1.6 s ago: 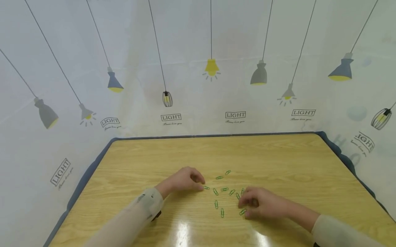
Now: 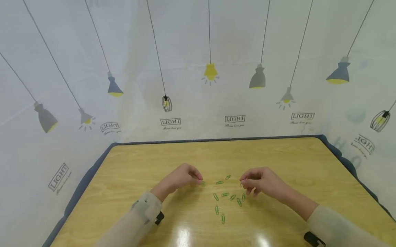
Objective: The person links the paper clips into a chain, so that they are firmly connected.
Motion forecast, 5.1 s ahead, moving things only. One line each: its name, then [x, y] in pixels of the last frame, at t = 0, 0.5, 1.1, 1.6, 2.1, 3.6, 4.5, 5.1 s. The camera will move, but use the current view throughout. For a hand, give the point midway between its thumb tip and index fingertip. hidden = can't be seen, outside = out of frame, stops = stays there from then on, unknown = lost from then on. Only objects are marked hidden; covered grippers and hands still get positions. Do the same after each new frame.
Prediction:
green paper clip: [202, 183] [209, 175] [217, 171] [215, 168] [216, 171] hidden hidden hidden
green paper clip: [241, 185] [227, 170] [221, 172] [221, 169] [221, 167] [221, 171] stops
green paper clip: [243, 198] [243, 198] [243, 198] [243, 198] [243, 198] [243, 197] [229, 165] [225, 171]
left hand: [202, 178] [207, 171] [214, 169] [211, 167] [217, 168] [218, 170] stops
right hand: [239, 178] [228, 169] [221, 169] [224, 167] [223, 167] [237, 189] [231, 165] [225, 169]

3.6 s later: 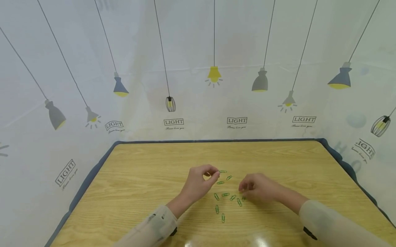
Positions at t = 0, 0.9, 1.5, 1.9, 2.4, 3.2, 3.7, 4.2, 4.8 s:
green paper clip: [243, 198] [231, 166] [227, 171] [227, 173] [228, 173] [227, 170] stops
right hand: [238, 189] [233, 166] [226, 170] [227, 171] [230, 170] [229, 168] [228, 168] [230, 174] [236, 196]

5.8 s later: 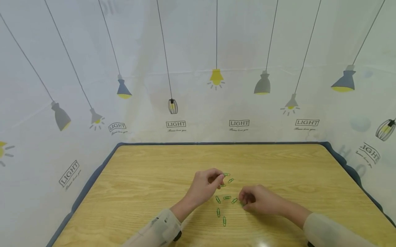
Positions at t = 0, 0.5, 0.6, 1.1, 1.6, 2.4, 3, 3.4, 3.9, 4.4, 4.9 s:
green paper clip: [242, 204] [240, 183] [240, 177] [233, 167] [227, 172] [228, 173] [230, 171] [228, 170] [227, 171] [224, 168] [222, 168]
right hand: [240, 201] [239, 181] [240, 175] [232, 165] [228, 169] stops

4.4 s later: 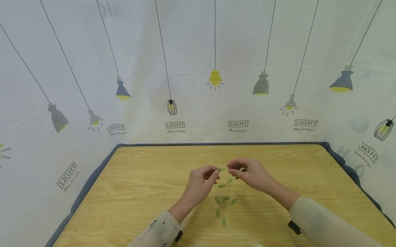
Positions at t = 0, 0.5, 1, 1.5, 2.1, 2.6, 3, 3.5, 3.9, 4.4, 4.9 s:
green paper clip: [223, 169] [221, 169] [220, 170] [220, 171] [220, 169] [217, 168] [216, 167] [215, 167] [217, 168] hidden hidden
green paper clip: [230, 181] [230, 181] [230, 181] [229, 181] [231, 166] [218, 163] [218, 167] [221, 165] [221, 165] [219, 168] [219, 169]
right hand: [227, 167] [228, 168] [229, 176] [231, 177] [231, 163] [221, 160] [219, 163] [223, 163] [225, 163] [222, 166] [221, 168]

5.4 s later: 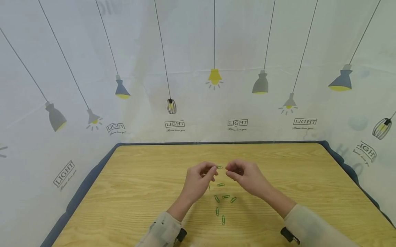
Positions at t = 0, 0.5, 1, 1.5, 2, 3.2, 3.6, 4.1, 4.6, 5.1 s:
green paper clip: [233, 200] [233, 200] [232, 201] [229, 198] [221, 171] [217, 166] [220, 167] [222, 169] [223, 166] [219, 167]
left hand: [217, 165] [215, 165] [213, 166] [211, 165] [213, 166] [213, 166] [214, 166] [214, 166] [223, 172] [218, 166]
right hand: [225, 170] [226, 190] [230, 199] [228, 197] [222, 168] [218, 165] [222, 164] [225, 167] [225, 165] [221, 166]

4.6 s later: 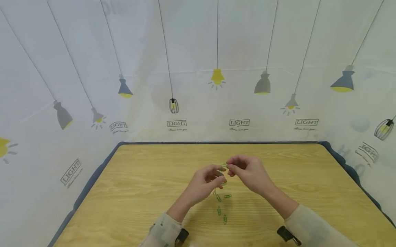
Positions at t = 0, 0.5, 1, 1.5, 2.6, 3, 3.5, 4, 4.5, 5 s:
green paper clip: [225, 165] [221, 167] [221, 167] [222, 168] [222, 168] [221, 168] [217, 165] stops
green paper clip: [227, 196] [227, 196] [227, 196] [227, 196] [227, 196] [227, 196] [227, 196] [227, 196] [227, 197] [228, 177]
left hand: [225, 171] [220, 166] [219, 166] [219, 167] [221, 167] [219, 167] [214, 164] stops
right hand: [227, 165] [223, 166] [223, 166] [223, 168] [224, 168] [223, 168] [222, 172] [226, 191] [227, 194] [225, 174]

